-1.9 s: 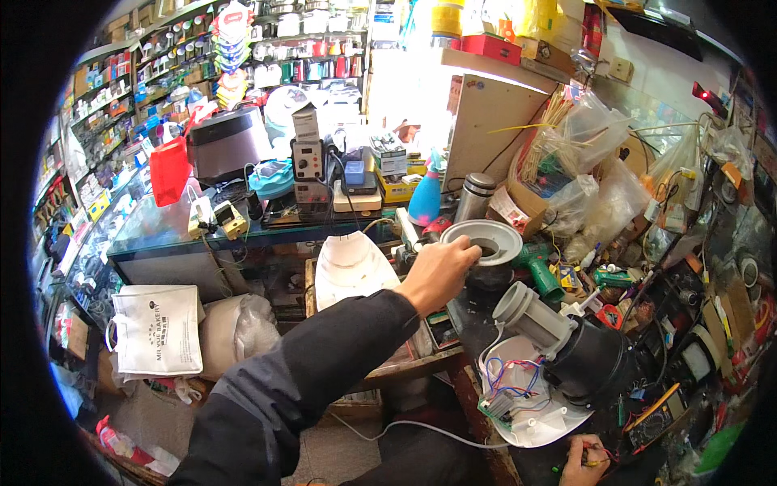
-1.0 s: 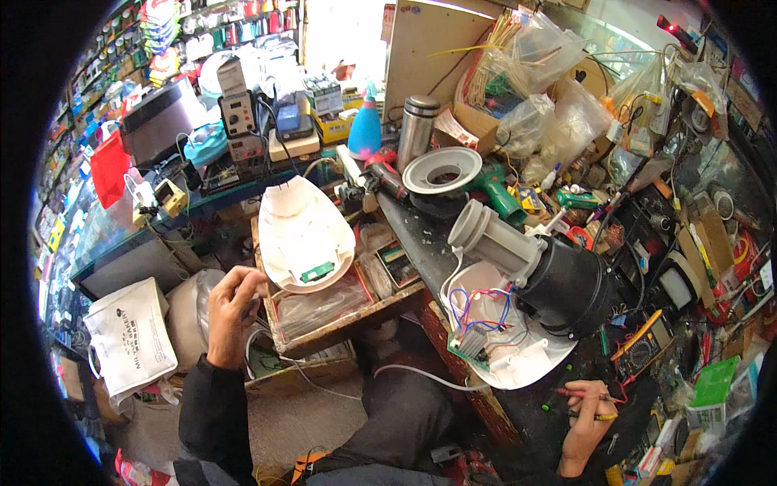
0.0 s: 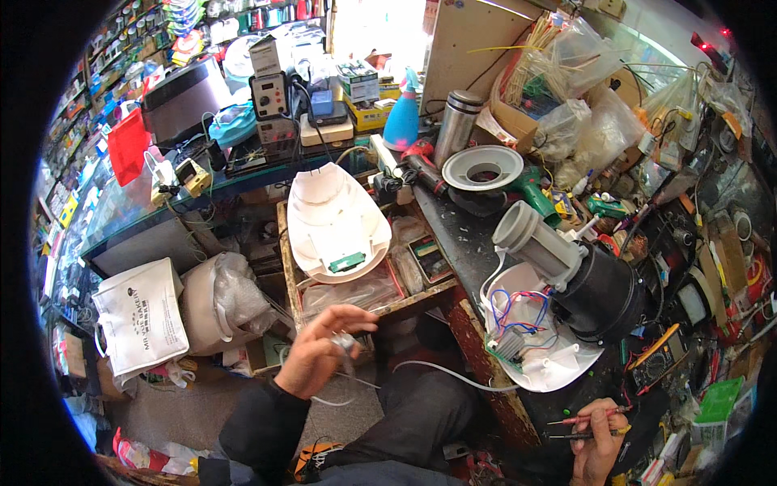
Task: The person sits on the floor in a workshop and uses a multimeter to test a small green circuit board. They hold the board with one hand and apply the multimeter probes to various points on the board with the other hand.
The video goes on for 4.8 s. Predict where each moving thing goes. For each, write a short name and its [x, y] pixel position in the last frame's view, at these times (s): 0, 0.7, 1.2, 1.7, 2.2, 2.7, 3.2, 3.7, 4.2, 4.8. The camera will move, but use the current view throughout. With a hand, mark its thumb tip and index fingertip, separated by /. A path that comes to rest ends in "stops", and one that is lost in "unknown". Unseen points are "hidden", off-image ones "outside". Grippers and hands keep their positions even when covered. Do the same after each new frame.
white plastic housing shell: [336, 225] [336, 225] [336, 225] [336, 225] [326, 227] [408, 313] [382, 384] [403, 390] stops
grey power plug with cord: [345, 344] [303, 314] [244, 263] [286, 189] [280, 230] [306, 257] [312, 350] [323, 367] stops
thin red and black test probes: [585, 426] hidden hidden hidden [605, 393] [599, 403] stops
left hand: [342, 347]/[361, 314] [303, 319]/[314, 309] [246, 271]/[253, 268] [302, 197]/[283, 199] [288, 243]/[287, 244] [323, 286]/[330, 286] [317, 364]/[315, 351] [334, 382]/[333, 367] [332, 382]/[334, 365] [333, 381]/[336, 361]
right hand: [600, 405]/[584, 412] [618, 374]/[609, 373] [618, 375]/[607, 375] [618, 376]/[607, 376] [613, 378]/[603, 379] [622, 380]/[603, 393] [627, 375]/[610, 394] [627, 373]/[610, 390] stops

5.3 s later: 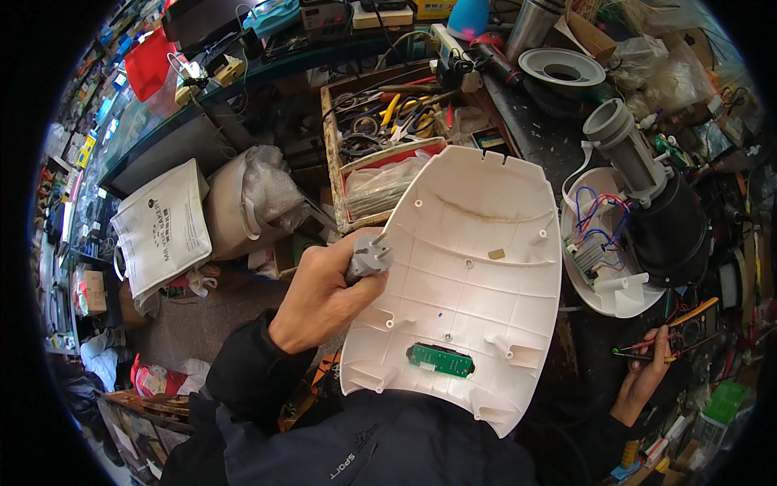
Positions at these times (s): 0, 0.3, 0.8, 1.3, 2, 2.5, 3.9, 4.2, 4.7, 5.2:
white plastic housing shell: [458, 288] [456, 289] [456, 287] [454, 286] [450, 283] [445, 268] [432, 264] [412, 217] outside [654, 67]
grey power plug with cord: [369, 255] [371, 255] [369, 255] [369, 253] [370, 252] [365, 256] [342, 237] [320, 204] [401, 4] [602, 38]
left hand: [381, 274]/[389, 245] [381, 274]/[389, 245] [381, 271]/[388, 242] [381, 270]/[389, 243] [379, 269]/[386, 245] [371, 274]/[379, 228] [357, 252]/[353, 250] [342, 217]/[347, 217] [432, 8]/[440, 23] [618, 52]/[610, 64]
right hand: [670, 326]/[652, 339] [668, 327]/[652, 338] [668, 328]/[652, 337] [669, 326]/[651, 338] [667, 327]/[650, 338] [666, 326]/[649, 339] [664, 326]/[647, 339] [658, 326]/[642, 341] [647, 325]/[631, 337] [645, 327]/[626, 340]

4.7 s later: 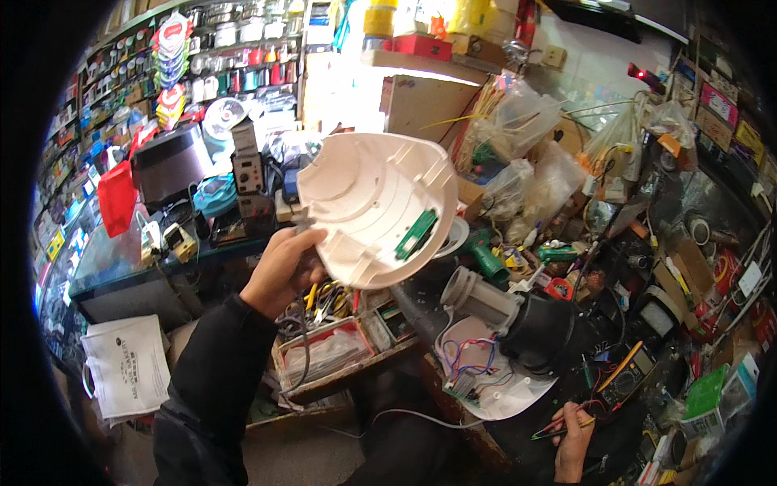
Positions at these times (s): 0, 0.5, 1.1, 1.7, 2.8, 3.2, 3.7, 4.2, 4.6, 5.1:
white plastic housing shell: [379, 207] [518, 195] [514, 217] [520, 223] stops
grey power plug with cord: [302, 227] [470, 190] [471, 209] [342, 246] [350, 245] [345, 242] [356, 256] [356, 256] hidden hidden
thin red and black test probes: [560, 426] [541, 434] [531, 441] [563, 430] [573, 428] [577, 427] [547, 454] [548, 458] hidden hidden
left hand: [322, 232]/[329, 241] [481, 200]/[477, 213] [481, 220]/[479, 225] [339, 243]/[338, 248] [345, 247]/[344, 244] [345, 244]/[342, 241] [327, 309]/[340, 298] outside [579, 465]/[621, 454] [573, 433]/[579, 427]
right hand: [571, 402]/[559, 417] [563, 406]/[548, 423] [558, 411]/[545, 427] [569, 405]/[556, 419] [582, 400]/[571, 416] [583, 400]/[572, 416] [562, 434]/[546, 436] [575, 445]/[560, 450] [497, 473]/[505, 470] [573, 477]/[579, 469]

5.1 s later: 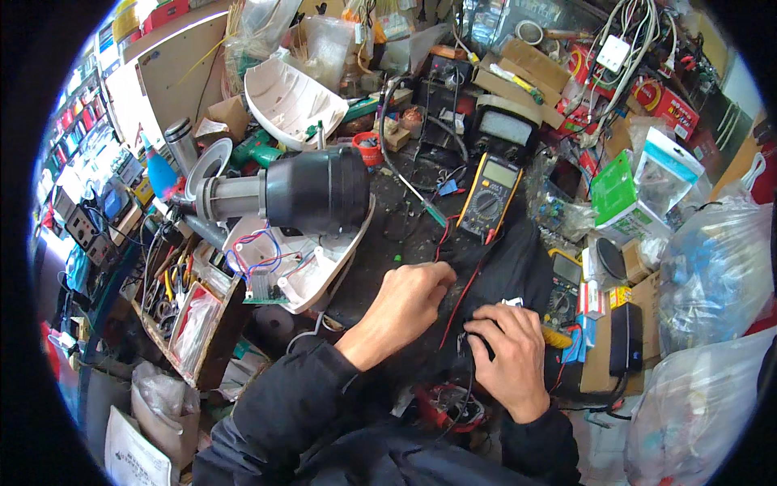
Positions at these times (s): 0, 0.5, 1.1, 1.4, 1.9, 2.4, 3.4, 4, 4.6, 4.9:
grey-handled multimeter probes with red and black leads: hidden hidden hidden hidden hidden hidden [407, 386] [375, 405] [294, 418] [268, 433]
left hand: [442, 286]/[448, 276] [484, 212]/[482, 199] [482, 210]/[486, 200] [484, 208]/[484, 200] [486, 208]/[482, 205] [488, 219]/[483, 208] [418, 383]/[414, 371] [384, 412]/[379, 410] [320, 463]/[334, 438] [273, 433]/[289, 433]
right hand: [473, 338]/[473, 327] [476, 334]/[479, 330] [473, 339]/[476, 332] [472, 338]/[476, 332] [475, 336]/[478, 331] [484, 331]/[485, 327] [448, 404]/[449, 401] [427, 423]/[428, 415] [508, 346]/[457, 348] [351, 408]/[343, 387]

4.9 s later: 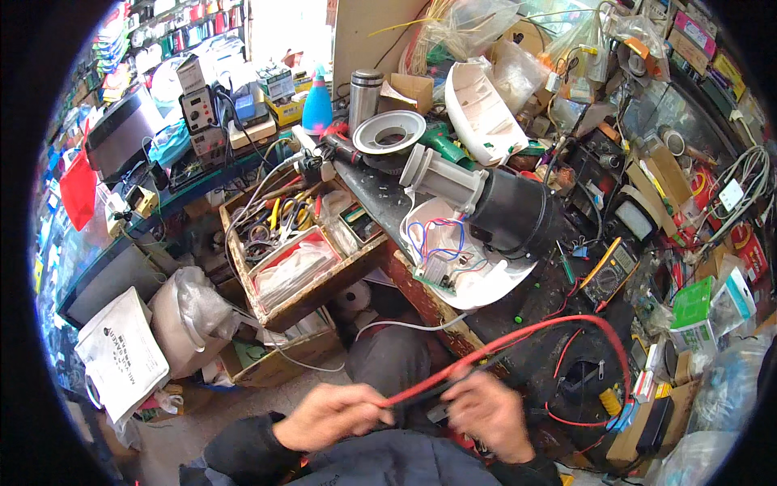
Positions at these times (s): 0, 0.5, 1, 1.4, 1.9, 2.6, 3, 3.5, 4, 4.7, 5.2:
grey-handled multimeter probes with red and black leads: [364, 407] [459, 407] [545, 361] [552, 360] [551, 360] [519, 301] [487, 254] [490, 243] [492, 238] [490, 236] [543, 276]
small green circuit board: [436, 275] [436, 275] [436, 275] [436, 275] [436, 273] [431, 273] [433, 254] stops
left hand: [380, 411]/[393, 414] [430, 371]/[440, 363] [403, 276]/[406, 269] [414, 281]/[415, 267] [410, 282]/[411, 272] [403, 275]/[401, 271] [412, 262]/[411, 270] [415, 262]/[415, 271] [416, 277]/[421, 217] [421, 279]/[431, 228] [421, 283]/[425, 234]
right hand: [465, 407]/[460, 386] [444, 407]/[441, 398] [536, 346]/[535, 341] [541, 342]/[538, 340] [541, 341]/[537, 340] [472, 329]/[494, 304] [452, 299]/[461, 246] [461, 285]/[466, 227] [468, 282]/[469, 224] [466, 282]/[467, 226] [548, 292]/[564, 249]

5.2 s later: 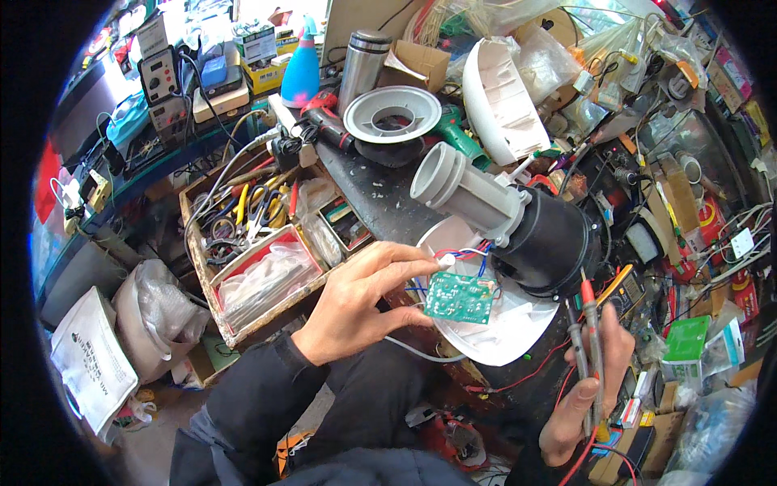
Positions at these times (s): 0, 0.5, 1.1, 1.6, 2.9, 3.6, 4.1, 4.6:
grey-handled multimeter probes with red and black leads: [586, 346] [562, 375] [537, 363] [531, 355] [524, 352] stops
left hand: [427, 324]/[438, 265] [425, 329]/[434, 270] [435, 335]/[425, 281] [437, 335]/[420, 284] stops
right hand: [595, 376]/[608, 311] [571, 373]/[568, 346] [530, 353]/[539, 327] [523, 341]/[528, 327] [513, 337]/[524, 323] [518, 346]/[525, 327] [506, 340]/[518, 324] [508, 340]/[522, 322]

